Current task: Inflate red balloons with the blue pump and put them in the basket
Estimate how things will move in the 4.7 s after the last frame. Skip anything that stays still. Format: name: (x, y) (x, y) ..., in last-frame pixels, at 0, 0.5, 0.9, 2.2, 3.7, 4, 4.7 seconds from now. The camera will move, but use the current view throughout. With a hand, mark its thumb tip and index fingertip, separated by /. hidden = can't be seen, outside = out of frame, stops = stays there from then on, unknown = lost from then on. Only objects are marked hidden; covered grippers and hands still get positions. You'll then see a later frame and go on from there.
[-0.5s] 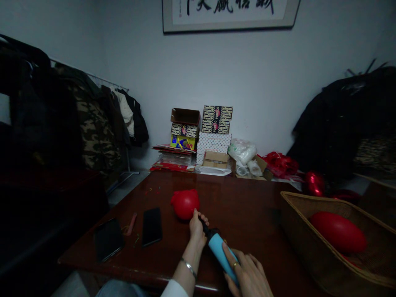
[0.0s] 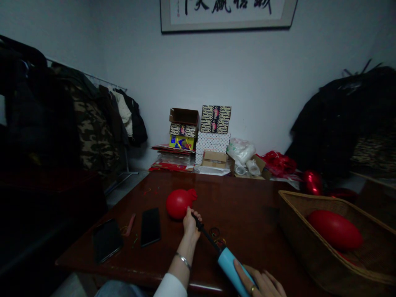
blue hand pump: (229, 266) (223, 256) (218, 249) (226, 258) (231, 268) (226, 258) (218, 248)
left hand: (189, 204)/(192, 212) (191, 205)/(194, 214) (196, 207)/(199, 217) (193, 204)/(196, 212) (190, 202)/(193, 211) (192, 203)/(195, 212) (195, 205)/(199, 215)

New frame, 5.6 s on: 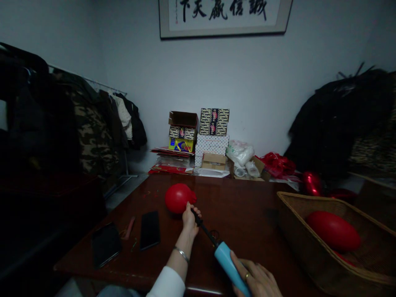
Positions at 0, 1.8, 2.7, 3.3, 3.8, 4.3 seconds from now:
blue hand pump: (226, 259) (226, 259) (216, 247) (225, 262) (225, 258) (218, 248)
left hand: (190, 200)/(192, 208) (191, 200)/(193, 208) (195, 206)/(198, 213) (190, 202)/(192, 210) (191, 202)/(195, 210) (195, 205)/(199, 215)

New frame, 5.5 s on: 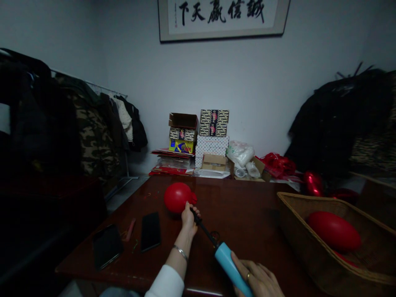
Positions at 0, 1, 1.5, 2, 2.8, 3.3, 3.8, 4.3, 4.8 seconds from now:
blue hand pump: (226, 259) (212, 242) (222, 257) (224, 258) (214, 246) (222, 258) (226, 260) (213, 245) (214, 247)

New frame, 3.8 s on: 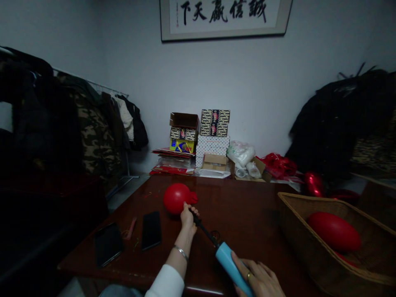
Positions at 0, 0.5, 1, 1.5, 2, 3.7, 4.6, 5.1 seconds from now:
blue hand pump: (226, 259) (214, 244) (215, 246) (227, 262) (227, 259) (227, 259) (215, 246) (225, 260)
left hand: (186, 201)/(190, 208) (192, 205)/(196, 213) (191, 205)/(196, 213) (187, 200)/(190, 208) (186, 200)/(190, 208) (188, 202)/(192, 209) (193, 204)/(197, 213) (186, 201)/(190, 209)

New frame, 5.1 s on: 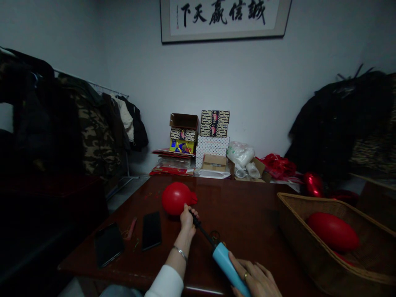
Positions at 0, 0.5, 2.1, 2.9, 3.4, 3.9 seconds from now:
blue hand pump: (224, 259) (224, 259) (228, 261) (215, 247) (227, 262) (228, 261)
left hand: (186, 201)/(190, 209) (186, 201)/(190, 209) (187, 201)/(191, 209) (193, 205)/(197, 214) (188, 202)/(192, 210) (191, 203)/(195, 211)
right hand: (240, 288)/(229, 255) (240, 285)/(228, 254) (244, 290)/(233, 257) (226, 265)/(217, 238) (242, 292)/(232, 260) (242, 283)/(230, 253)

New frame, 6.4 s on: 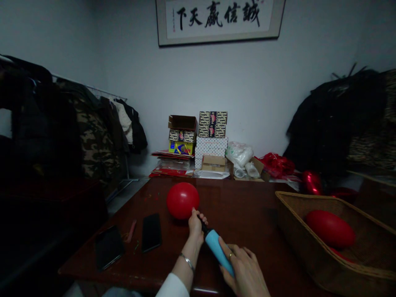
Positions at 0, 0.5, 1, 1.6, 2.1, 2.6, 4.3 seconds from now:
blue hand pump: (217, 248) (230, 267) (226, 258) (217, 250) (227, 262) (228, 260) (230, 259)

